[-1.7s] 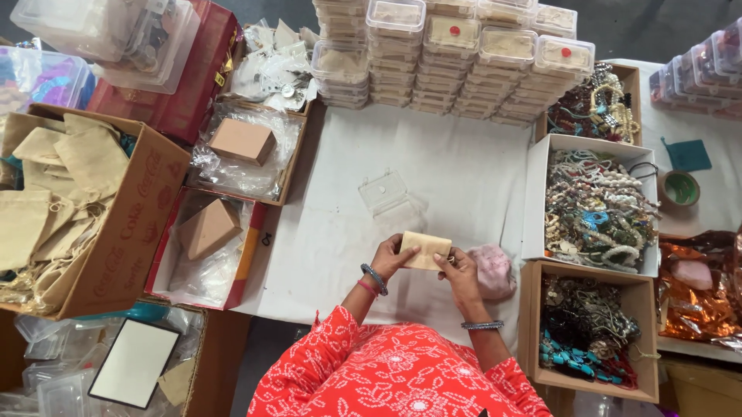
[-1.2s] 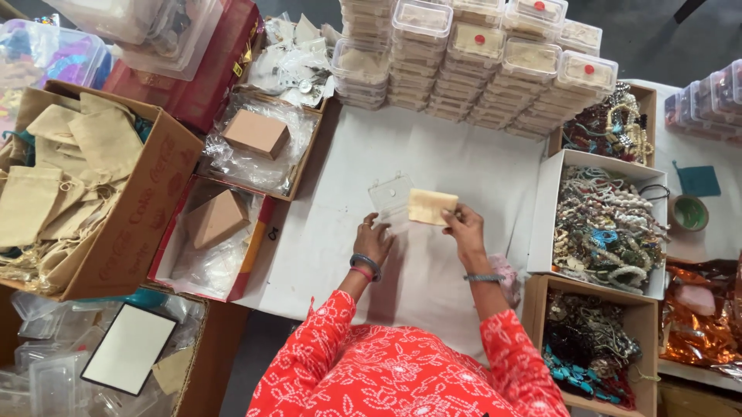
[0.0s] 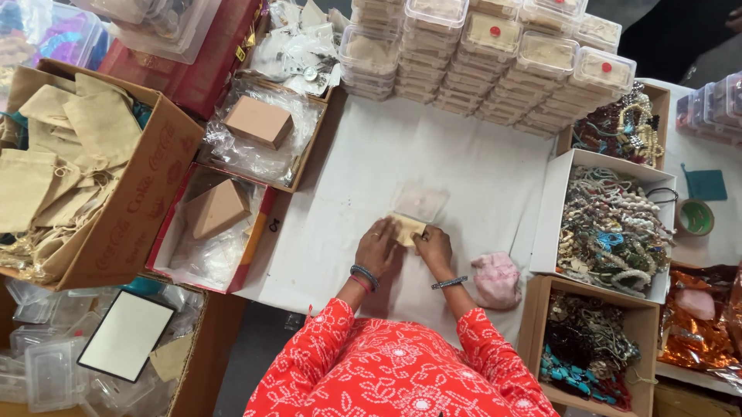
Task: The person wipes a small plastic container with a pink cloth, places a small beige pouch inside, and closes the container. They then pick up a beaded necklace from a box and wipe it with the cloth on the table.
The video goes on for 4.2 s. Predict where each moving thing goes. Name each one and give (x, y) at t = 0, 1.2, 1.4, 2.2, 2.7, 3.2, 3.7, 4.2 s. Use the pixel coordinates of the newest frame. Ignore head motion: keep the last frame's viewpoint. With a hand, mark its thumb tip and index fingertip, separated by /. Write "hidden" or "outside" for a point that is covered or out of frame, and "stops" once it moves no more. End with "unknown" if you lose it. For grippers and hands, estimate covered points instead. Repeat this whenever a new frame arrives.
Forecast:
left hand: (392, 245)/(389, 217) (396, 235)/(400, 232) (396, 235)/(398, 233) (394, 233)/(402, 225) (394, 244)/(404, 229) (409, 254)/(415, 234) (403, 261)/(404, 237) (402, 253)/(404, 239)
right hand: (412, 233)/(418, 239) (412, 248)/(418, 238) (415, 242)/(420, 237) (421, 243)/(421, 235) (415, 249)/(417, 231) (433, 253)/(436, 242) (424, 252)/(424, 240) (426, 217)/(431, 209)

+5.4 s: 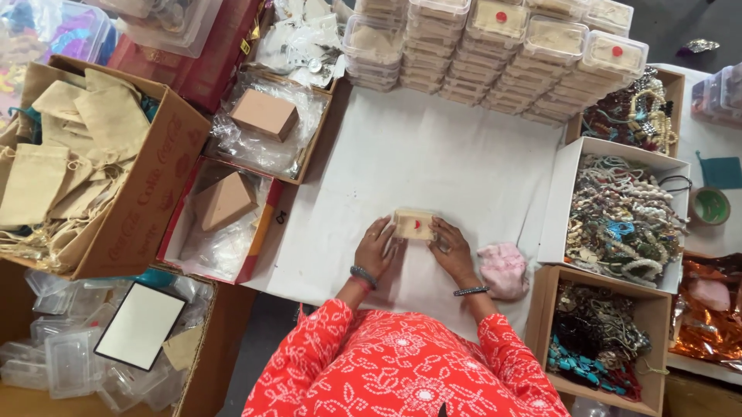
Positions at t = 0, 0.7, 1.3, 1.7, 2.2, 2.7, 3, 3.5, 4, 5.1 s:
small beige pouch: (414, 226) (415, 225) (416, 228) (411, 229) (407, 226) (424, 213) (424, 213) (424, 213) (424, 213) (413, 197)
clear plastic container with red dot: (414, 225) (415, 225) (416, 227) (411, 229) (407, 226) (424, 213) (424, 213) (424, 213) (424, 213) (414, 196)
clear plastic container with beige contents: (607, 15) (607, 15) (607, 15) (607, 15) (607, 15) (607, 15) (607, 15) (602, 23) outside outside
left hand: (392, 241)/(392, 221) (394, 238)/(401, 226) (391, 238)/(400, 225) (385, 243)/(396, 229) (392, 238)/(391, 225) (403, 219)/(403, 200) (403, 221)/(403, 200) (405, 223)/(405, 199) (405, 220)/(406, 198) (401, 214)/(390, 187)
right hand: (428, 243)/(429, 224) (428, 243)/(429, 226) (426, 246)/(430, 226) (422, 237)/(433, 226) (417, 236)/(427, 225) (537, 159)/(545, 150) (608, 52)/(626, 28) (592, 50)/(603, 9) (558, 8)/outside (417, 208)/(437, 196)

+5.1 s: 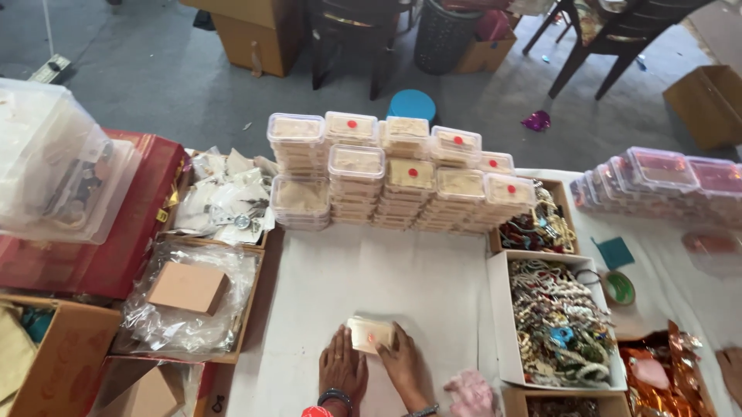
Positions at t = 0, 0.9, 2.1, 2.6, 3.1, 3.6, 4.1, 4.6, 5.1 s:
small beige pouch: (372, 335) (518, 150) (505, 155) (505, 155) hidden hidden hidden hidden hidden
clear plastic container with red dot: (372, 334) (518, 149) (505, 154) (505, 154) hidden hidden hidden hidden hidden
pink cloth: (470, 394) (470, 394) (472, 389) (448, 372) stops
left hand: (363, 357)/(346, 328) (367, 353)/(350, 329) (360, 351)/(345, 325) (357, 359)/(366, 359) stops
right hand: (379, 345)/(395, 325) (531, 155)/(539, 150) outside/(466, 385) (432, 416)/(444, 388) outside outside (593, 408)/(595, 403) (564, 389)/(574, 380) outside

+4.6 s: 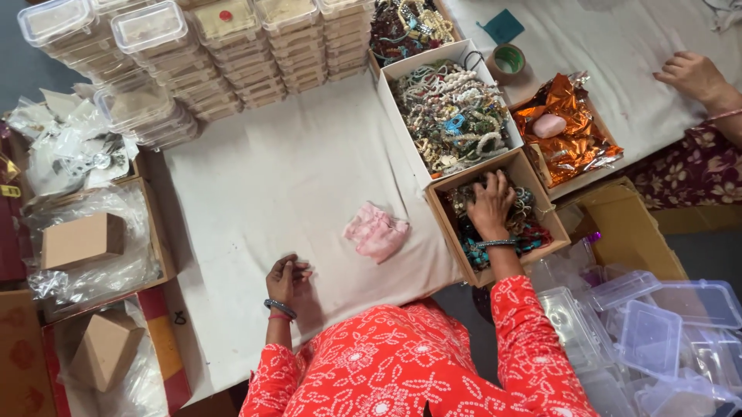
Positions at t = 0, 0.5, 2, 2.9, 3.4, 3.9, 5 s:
pink cloth: (376, 232) (376, 232) (376, 232) (376, 232) (370, 226) (318, 246) (316, 253)
dark beaded necklace: hidden (531, 196) (481, 189) (314, 217) (315, 218) (310, 239) (322, 239)
left hand: (288, 261)/(295, 255) (286, 261)/(293, 255) (282, 265)/(289, 258) (277, 277)/(281, 271) (322, 271)/(310, 250) (317, 299)/(309, 277) (315, 299)/(308, 280)
right hand: (470, 198)/(475, 186) (528, 176)/(529, 175) (519, 177)/(526, 168) (373, 204)/(377, 189) (370, 252)/(360, 236) (318, 251)/(301, 245) (322, 270)/(302, 265)

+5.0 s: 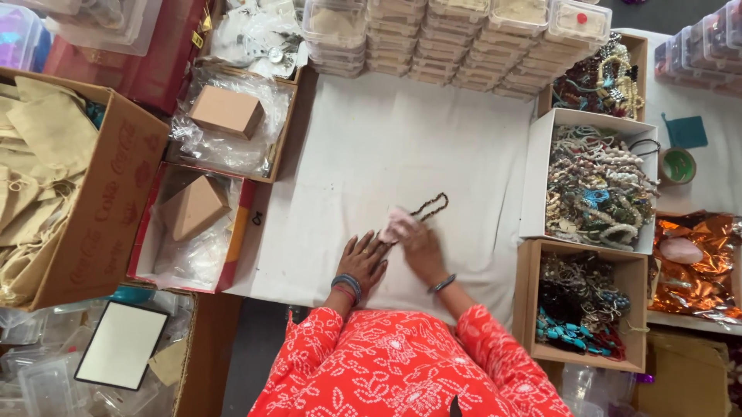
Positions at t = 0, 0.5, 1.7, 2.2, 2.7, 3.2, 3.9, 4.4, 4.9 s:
pink cloth: (398, 225) (391, 230) (405, 220) (481, 221) (480, 219) (481, 220) (482, 223) (481, 221) (411, 220)
dark beaded necklace: (420, 215) (418, 216) (419, 212) (415, 218) (426, 207) (430, 206) (439, 199) (432, 201) (423, 207)
left hand: (384, 262)/(386, 243) (385, 262)/(388, 243) (384, 262)/(389, 241) (384, 240)/(383, 229) (410, 213)/(411, 208) (418, 212)/(414, 203) (403, 235)/(417, 226) (411, 258)/(414, 232) (393, 265)/(396, 242)
right hand: (405, 242)/(392, 227) (401, 247)/(390, 232) (417, 237)/(401, 222) (475, 243)/(474, 221) (473, 240)/(476, 221) (473, 242)/(477, 224) (474, 243)/(478, 225) (475, 242)/(476, 223) (424, 230)/(409, 217)

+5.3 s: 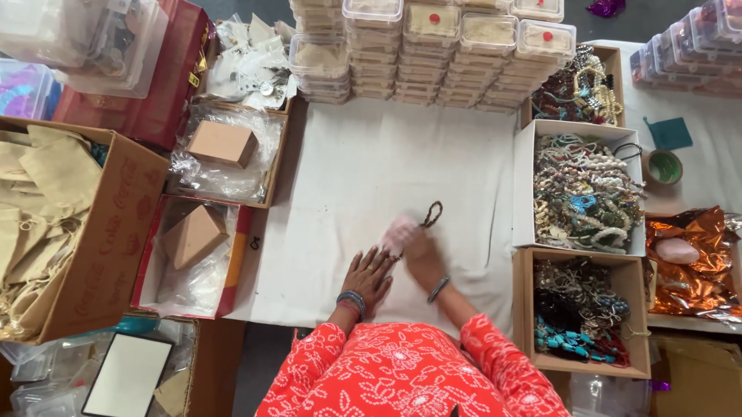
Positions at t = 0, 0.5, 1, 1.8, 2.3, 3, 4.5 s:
pink cloth: (401, 234) (439, 213) (464, 205) (402, 242) (470, 227) (469, 236) (385, 246)
dark beaded necklace: (424, 222) (409, 237) (418, 232) (425, 228) (418, 233) (440, 220) (416, 220)
left hand: (390, 280)/(392, 257) (389, 279)/(393, 255) (390, 279)/(393, 257) (390, 278)/(391, 259) (389, 273)/(389, 250) (434, 218)/(429, 215) (386, 278)/(385, 257)
right hand: (410, 250)/(394, 234) (442, 227)/(432, 206) (467, 218)/(457, 201) (413, 260)/(396, 246) (464, 247)/(464, 224) (462, 255)/(465, 237) (401, 259)/(390, 244)

